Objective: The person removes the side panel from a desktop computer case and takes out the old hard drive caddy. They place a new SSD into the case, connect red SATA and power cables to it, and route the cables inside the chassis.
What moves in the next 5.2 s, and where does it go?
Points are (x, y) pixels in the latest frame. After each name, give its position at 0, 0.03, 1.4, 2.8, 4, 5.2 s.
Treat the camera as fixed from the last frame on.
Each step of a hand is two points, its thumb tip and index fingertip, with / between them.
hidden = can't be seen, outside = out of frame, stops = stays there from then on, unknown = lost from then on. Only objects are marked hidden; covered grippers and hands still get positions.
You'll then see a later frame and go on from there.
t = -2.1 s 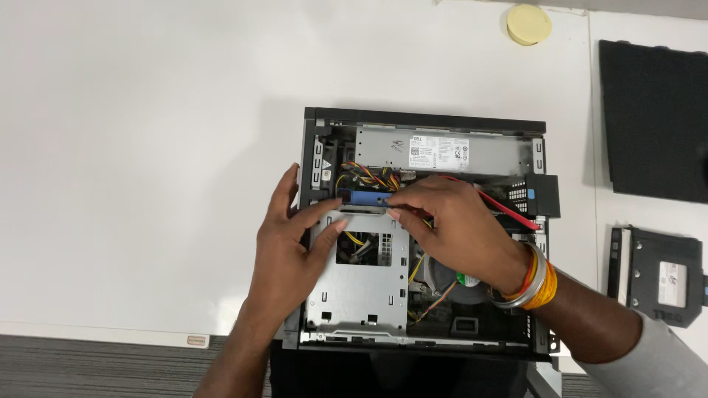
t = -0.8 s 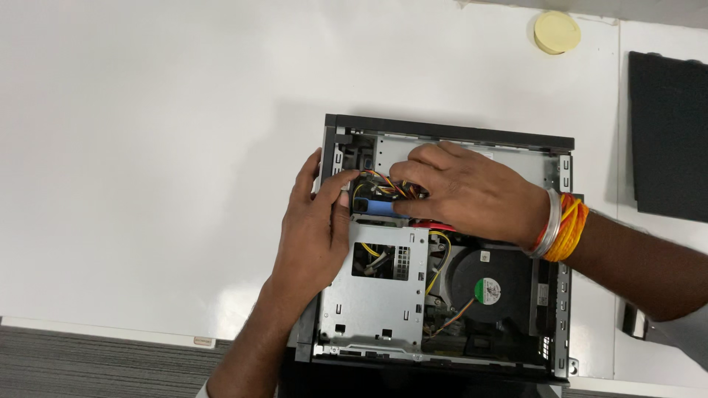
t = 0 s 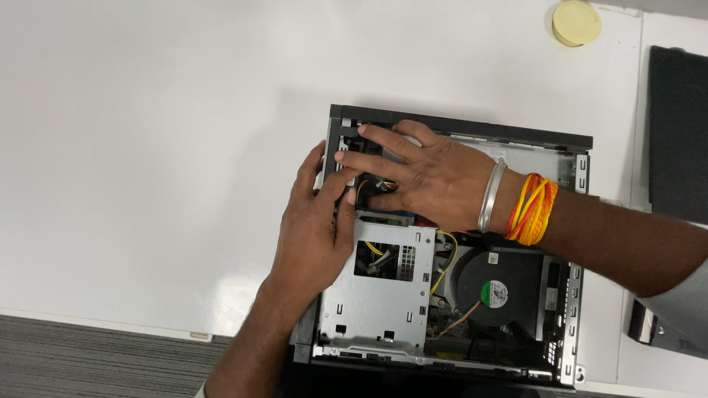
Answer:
silver metal drive caddy: (378, 281) (378, 281) (378, 281) (378, 281) outside outside
left hand: (352, 194)/(356, 162) (352, 189)/(356, 158) (320, 218)/(319, 189) (280, 252)/(286, 229) (346, 343)/(337, 322) outside/(338, 388)
right hand: (415, 218)/(371, 209) (415, 211)/(372, 205) (377, 222)/(348, 225) (372, 256)/(367, 249) outside/(392, 344) outside/(380, 373)

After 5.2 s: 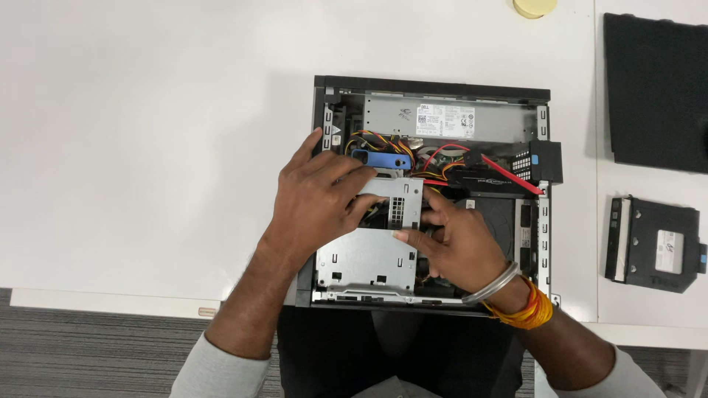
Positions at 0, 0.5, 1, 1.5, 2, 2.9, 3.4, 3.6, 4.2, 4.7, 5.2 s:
silver metal drive caddy: (368, 230) (368, 231) (382, 234) (645, 133) outside outside outside stops
left hand: (381, 198)/(370, 179) (384, 202)/(369, 180) (407, 226)/(399, 184) (367, 223)/(367, 174) (392, 237)/(377, 192) (414, 249)/(398, 207) (407, 237)/(393, 196) (409, 229)/(396, 197) (391, 232)/(394, 213) (402, 238)/(406, 223) (400, 232)/(400, 213)
right hand: (398, 237)/(406, 184) (408, 229)/(415, 197) (428, 238)/(427, 213) outside/(684, 162) outside outside outside (607, 234)/(611, 234) (530, 234)/(522, 217) (546, 244)/(531, 233) (530, 231)/(524, 224)

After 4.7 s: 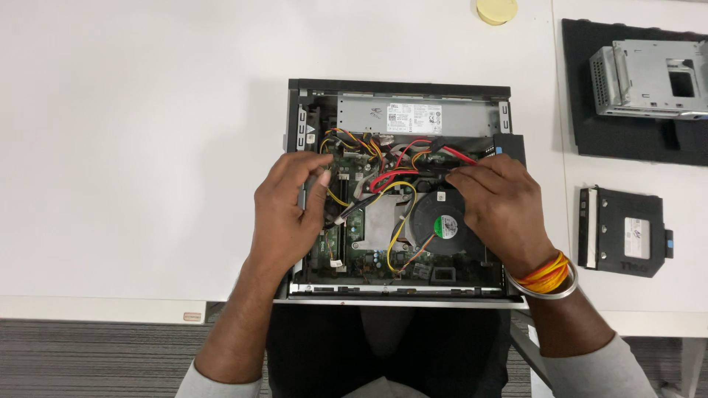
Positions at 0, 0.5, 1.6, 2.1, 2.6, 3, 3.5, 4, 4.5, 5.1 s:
black SSD: (454, 180) (451, 174) (453, 203) (450, 197) (304, 102) (435, 228) (444, 214) (442, 195) (432, 191) (430, 211)
red SATA cable: (451, 151) (451, 151) (417, 124) (424, 123) (416, 122) (427, 115) (427, 114) (416, 120) (402, 144) (406, 144)
multicolored SATA power cable: (393, 168) (393, 168) (375, 161) (374, 151) (369, 150) (381, 158) (386, 158) (397, 173) (381, 173) (390, 174)
left hand: (325, 174)/(328, 158) (326, 170)/(325, 151) (395, 183)/(397, 184) (416, 188)/(410, 167) (329, 116)/(335, 117) (408, 194)/(429, 185) (412, 196)/(440, 183) (403, 193)/(404, 141) (393, 175)/(384, 163) (391, 171)/(384, 145)
right hand: (468, 185)/(453, 174) (456, 175)/(449, 167) (446, 252)/(483, 148) (433, 206)/(480, 153) (539, 140)/(524, 144) (490, 159)/(457, 149) (466, 203)/(456, 157) (452, 175)/(441, 154) (441, 166)/(438, 152) (441, 182)/(432, 156)

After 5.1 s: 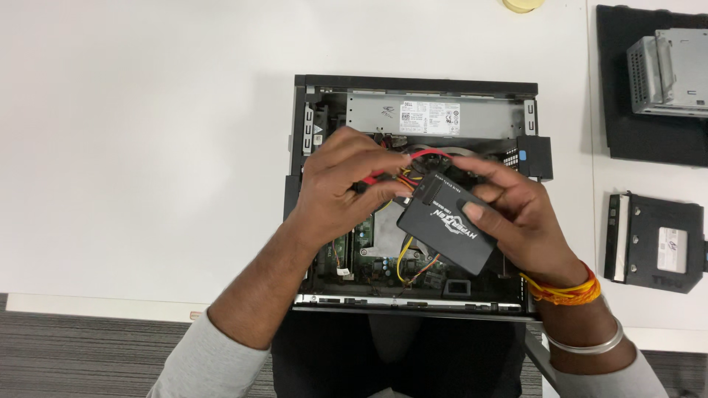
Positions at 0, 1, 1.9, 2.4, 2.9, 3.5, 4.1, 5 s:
black SSD: (449, 223) (326, 195) (336, 138) (340, 141) (274, 121) (307, 153) (313, 141) (310, 129)
red SATA cable: (426, 151) (444, 168) (504, 181) (504, 179) (383, 140) (376, 246) stops
multicolored SATA power cable: (405, 180) (396, 176) (389, 194) (387, 194) (359, 146) (390, 153) (395, 152) (383, 147)
left hand: (409, 195)/(402, 162) (387, 201)/(328, 145) (354, 129)/(385, 100) (373, 145)/(368, 133) (294, 106)/(304, 69) (357, 170)/(320, 93) (341, 146)/(325, 65) (312, 106)/(285, 68)
right hand: (470, 206)/(459, 172) (442, 218)/(439, 197) (398, 167)/(385, 167) (391, 167)/(393, 178) (421, 124)/(402, 122) (408, 184)/(410, 182) (395, 156)/(383, 136) (506, 199)/(503, 173)

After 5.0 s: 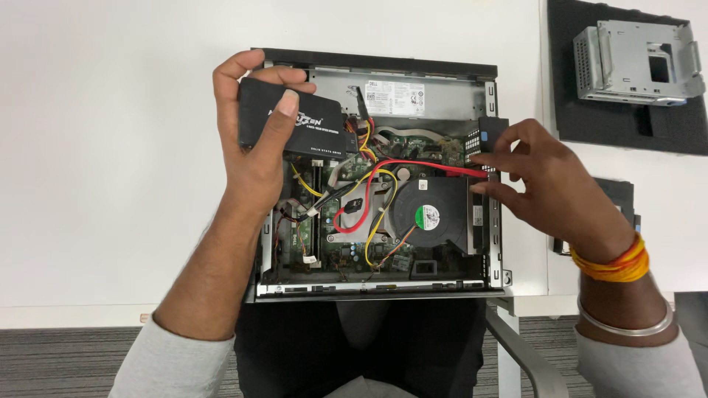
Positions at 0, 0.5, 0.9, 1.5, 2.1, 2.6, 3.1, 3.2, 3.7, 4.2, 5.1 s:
black SSD: (292, 119) (319, 97) (346, 31) outside outside outside outside outside outside outside (229, 39)
red SATA cable: (382, 165) (414, 134) (434, 105) (337, 99) (352, 114) (346, 118) (350, 124) (352, 124) (343, 122) (349, 127) (309, 163)
multicolored SATA power cable: (367, 139) (386, 118) (426, 27) outside outside outside outside outside outside outside (294, 52)
left hand: (295, 96)/(264, 54) (320, 66)/(297, 36) (348, 8)/outside outside outside outside outside outside outside outside (234, 21)/outside
right hand: (479, 188)/(476, 164) (478, 133)/(479, 130) (505, 86)/(507, 87) (394, 63)/(384, 60) (403, 73)/(400, 72) (404, 94)/(413, 87) (403, 92)/(408, 94) (404, 91)/(408, 93) (388, 90)/(389, 96) (402, 87)/(387, 94) (385, 129)/(369, 117)

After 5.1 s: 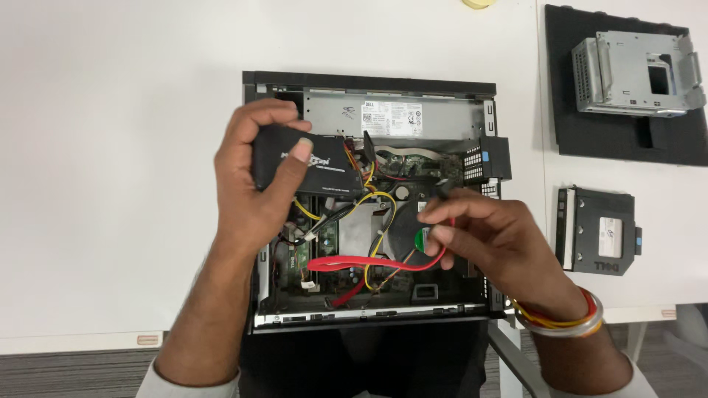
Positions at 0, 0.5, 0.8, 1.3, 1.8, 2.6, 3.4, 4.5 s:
black SSD: (304, 161) (362, 300) (362, 300) (362, 300) (362, 300) (363, 288) (388, 241) (385, 168)
red SATA cable: (371, 262) (487, 353) (539, 223) (366, 174) (524, 236) (664, 46) stops
multicolored SATA power cable: (368, 177) (421, 253) (421, 253) (421, 253) (421, 253) (421, 253) (439, 206) (462, 110)
left hand: (310, 146)/(298, 125) (398, 337)/(372, 234) (405, 279)/(411, 260) (423, 239)/(437, 250) (476, 291)/(488, 271) (369, 284)/(361, 233) (406, 252)/(370, 200) (373, 140)/(384, 127)
right hand: (443, 231)/(428, 220) (652, 289)/(699, 300) outside (505, 289)/(514, 294) (546, 264)/(558, 264) (573, 93)/(548, 74) (445, 215)/(421, 193) (455, 159)/(451, 135)

